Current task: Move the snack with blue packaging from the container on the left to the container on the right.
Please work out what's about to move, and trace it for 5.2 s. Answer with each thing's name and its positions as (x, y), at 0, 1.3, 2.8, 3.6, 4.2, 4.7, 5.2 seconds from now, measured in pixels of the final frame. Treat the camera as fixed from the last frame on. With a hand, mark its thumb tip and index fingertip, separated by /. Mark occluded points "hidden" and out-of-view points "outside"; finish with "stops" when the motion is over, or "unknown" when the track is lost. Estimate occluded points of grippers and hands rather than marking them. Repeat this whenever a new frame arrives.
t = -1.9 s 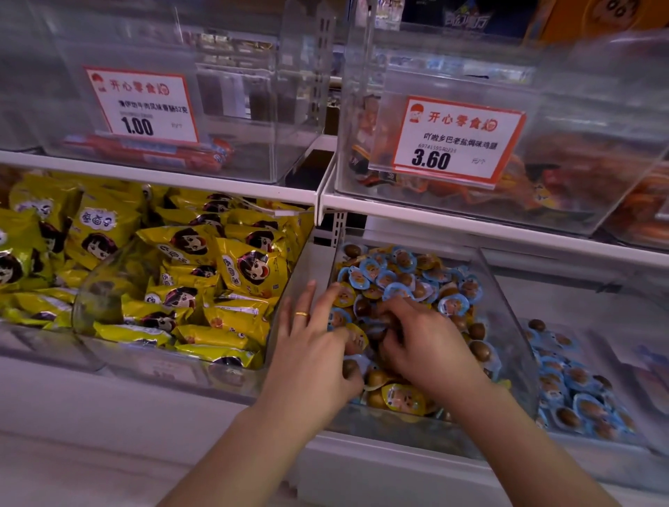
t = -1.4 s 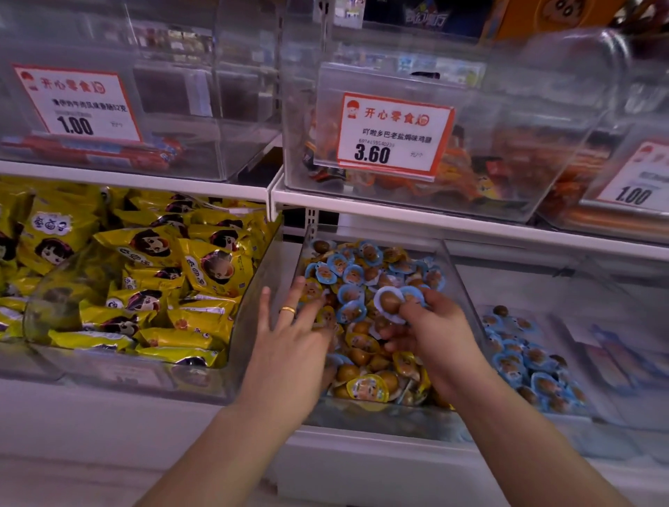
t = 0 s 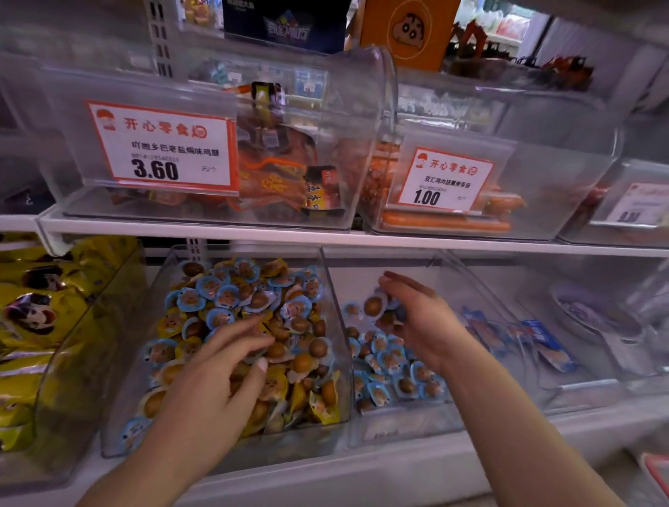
handful of blue-wrapped egg snacks: hidden (240, 312) (315, 319) (339, 305) (407, 320) hidden hidden
handful of blue-wrapped egg snacks: hidden hidden hidden hidden hidden (215, 293) (220, 306)
left hand: (269, 358)/(282, 339) (204, 363)/(196, 314) (294, 368)/(272, 372) (320, 360)/(295, 281) (273, 358)/(282, 326) (131, 355)/(153, 327) (113, 348)/(137, 321)
right hand: (380, 281)/(378, 277) (240, 330)/(228, 312) (309, 317)/(308, 298) (336, 298)/(319, 294) (439, 295)/(425, 288) (207, 305)/(220, 260) (217, 320)/(219, 298)

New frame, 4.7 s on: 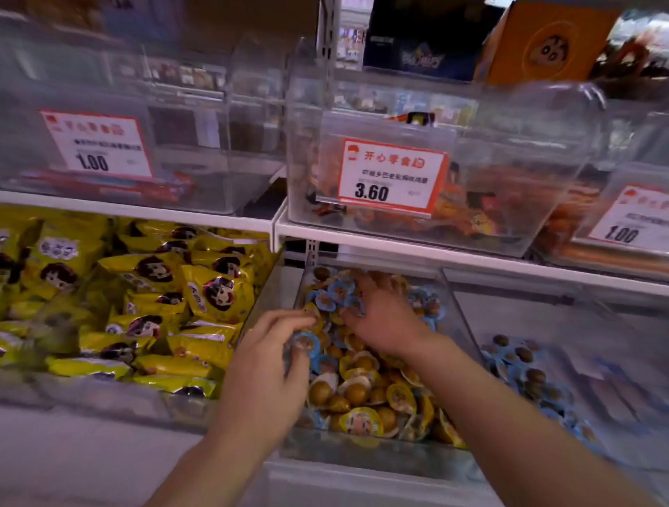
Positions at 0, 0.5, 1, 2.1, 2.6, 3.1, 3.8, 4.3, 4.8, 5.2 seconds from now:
handful of blue-wrapped egg snacks: (347, 298) (345, 310) (406, 342) (430, 359) (501, 343) hidden hidden hidden hidden hidden
handful of blue-wrapped egg snacks: hidden hidden hidden hidden hidden (366, 368) (365, 365) (348, 347) (375, 319) (427, 362)
left hand: (299, 341)/(318, 321) (290, 332)/(307, 313) (379, 347)/(376, 309) (418, 338)/(418, 336) (408, 360)/(410, 349) (381, 387)/(384, 354) (368, 378)/(366, 339) (359, 338)/(358, 334) (372, 369)/(360, 343) (366, 361)/(361, 355)
right hand: (342, 308)/(352, 269) (343, 323)/(344, 303) (397, 308)/(383, 308) (436, 317)/(406, 322) (497, 322)/(495, 318) (467, 314)/(454, 300) (373, 371)/(363, 356) (355, 357)/(344, 333) (376, 322)/(369, 308) (425, 352)/(420, 334)

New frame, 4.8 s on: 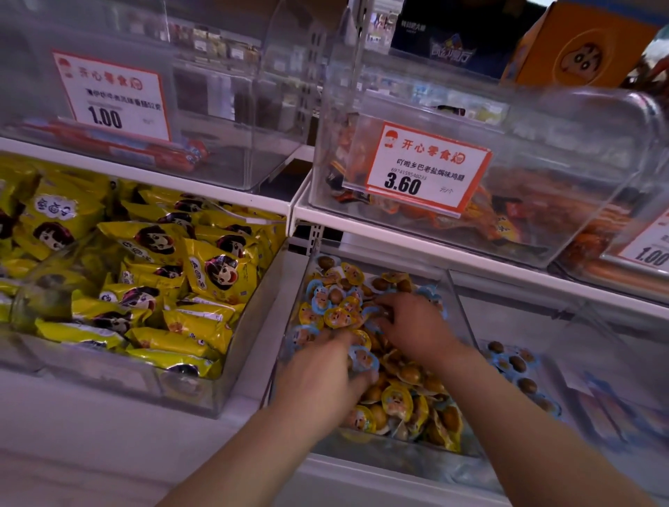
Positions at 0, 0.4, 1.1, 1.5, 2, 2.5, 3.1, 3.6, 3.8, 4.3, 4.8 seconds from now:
handful of blue-wrapped egg snacks: (376, 314) (429, 363) (441, 368) (508, 339) (504, 363) hidden hidden hidden hidden hidden hidden
handful of blue-wrapped egg snacks: hidden hidden hidden hidden (322, 342) (306, 353) (308, 355) (371, 322) (384, 328) (416, 344) (410, 359)
left hand: (373, 365)/(361, 337) (367, 356)/(363, 350) (457, 367)/(451, 333) (491, 372)/(500, 341) (321, 334)/(340, 327) (286, 362)/(302, 336) (291, 353)/(309, 334) (314, 354)/(312, 335) (330, 364)/(333, 357) (318, 378)/(324, 355) (336, 354)/(363, 328)
right hand: (378, 317)/(371, 302) (429, 353)/(426, 335) (453, 328)/(404, 328) (505, 322)/(493, 322) (538, 336)/(518, 332) (311, 376)/(295, 329) (316, 356)/(309, 341) (366, 312)/(365, 306) (381, 320)/(384, 311) (409, 334)/(414, 322) (402, 349)/(406, 338)

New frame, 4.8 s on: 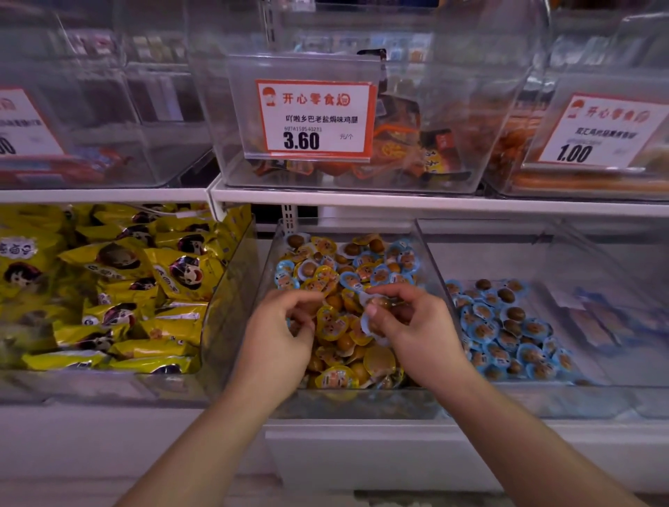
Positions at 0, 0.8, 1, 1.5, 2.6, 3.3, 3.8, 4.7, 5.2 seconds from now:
handful of blue-wrapped egg snacks: (376, 314) (494, 294) hidden hidden hidden hidden hidden hidden hidden
handful of blue-wrapped egg snacks: (291, 274) (291, 274) (291, 274) (288, 277) (400, 279) (401, 310) (439, 279) hidden hidden
handful of blue-wrapped egg snacks: hidden hidden hidden hidden hidden hidden hidden (391, 257) (353, 255)
blue-wrapped egg snack: hidden hidden hidden hidden hidden hidden hidden (346, 309) (312, 282)
left hand: (307, 325)/(326, 295) (361, 312)/(365, 289) (330, 327)/(326, 295) (312, 354)/(315, 343) (315, 320)/(312, 282) (352, 276)/(345, 259) (379, 283)/(384, 256) (357, 316)/(353, 297) (323, 293)/(316, 267)
right hand: (367, 305)/(367, 294) (510, 250)/(492, 259) (514, 273)/(501, 279) (284, 292)/(287, 255) (387, 280)/(389, 271) (390, 287)/(372, 296) (418, 265)/(410, 263) (358, 291)/(367, 260) (353, 253)/(346, 250)

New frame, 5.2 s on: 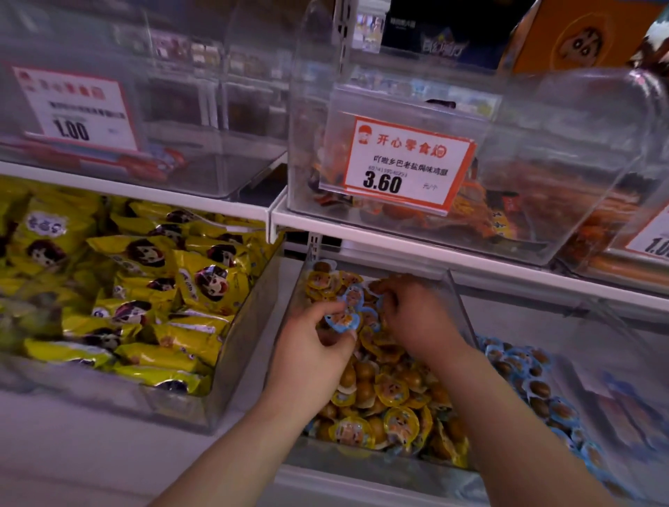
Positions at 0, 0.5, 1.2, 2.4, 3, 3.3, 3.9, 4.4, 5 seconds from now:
handful of blue-wrapped egg snacks: (383, 295) (398, 298) (538, 352) hidden hidden hidden hidden hidden hidden
blue-wrapped egg snack: (342, 319) (344, 321) (538, 344) hidden hidden hidden hidden hidden hidden
handful of blue-wrapped egg snacks: hidden hidden hidden (417, 302) (398, 296) (397, 350) (560, 370) hidden hidden
left hand: (352, 332)/(349, 303) (355, 329)/(352, 298) (442, 377)/(445, 340) (433, 313)/(420, 288) (408, 282)/(419, 280) (397, 318)/(416, 318) (439, 352)/(443, 320) (451, 403)/(453, 352) (377, 361)/(374, 340)
right hand: (384, 294)/(376, 289) (387, 292)/(392, 288) (536, 339)/(530, 329) (459, 359)/(480, 321) (458, 361)/(476, 321) (496, 347)/(487, 322) (532, 355)/(531, 345) (461, 362)/(465, 333) (465, 367)/(466, 328)

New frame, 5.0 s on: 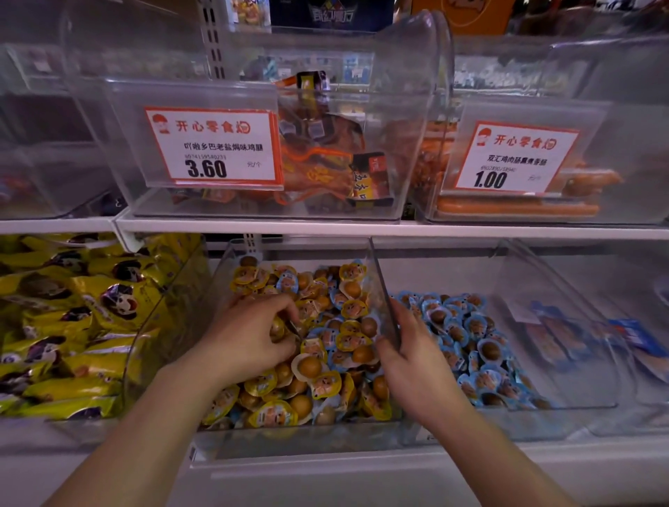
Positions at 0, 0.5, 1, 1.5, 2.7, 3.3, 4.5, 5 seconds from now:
handful of blue-wrapped egg snacks: (322, 337) (330, 324) (304, 317) (322, 330) (334, 301) (387, 323) hidden hidden
left hand: (298, 341)/(295, 322) (336, 320)/(342, 313) (304, 328)/(314, 310) (317, 337)/(334, 313) (319, 268)/(325, 273) (309, 281)/(319, 280) (335, 369)/(335, 353) (320, 417)/(336, 362)
right hand: (379, 329)/(380, 291) (373, 332)/(383, 293) (359, 343)/(347, 301) (346, 369)/(333, 345) (358, 305)/(340, 307) (378, 285)/(366, 289) (372, 346)/(351, 347) (372, 351)/(352, 356)

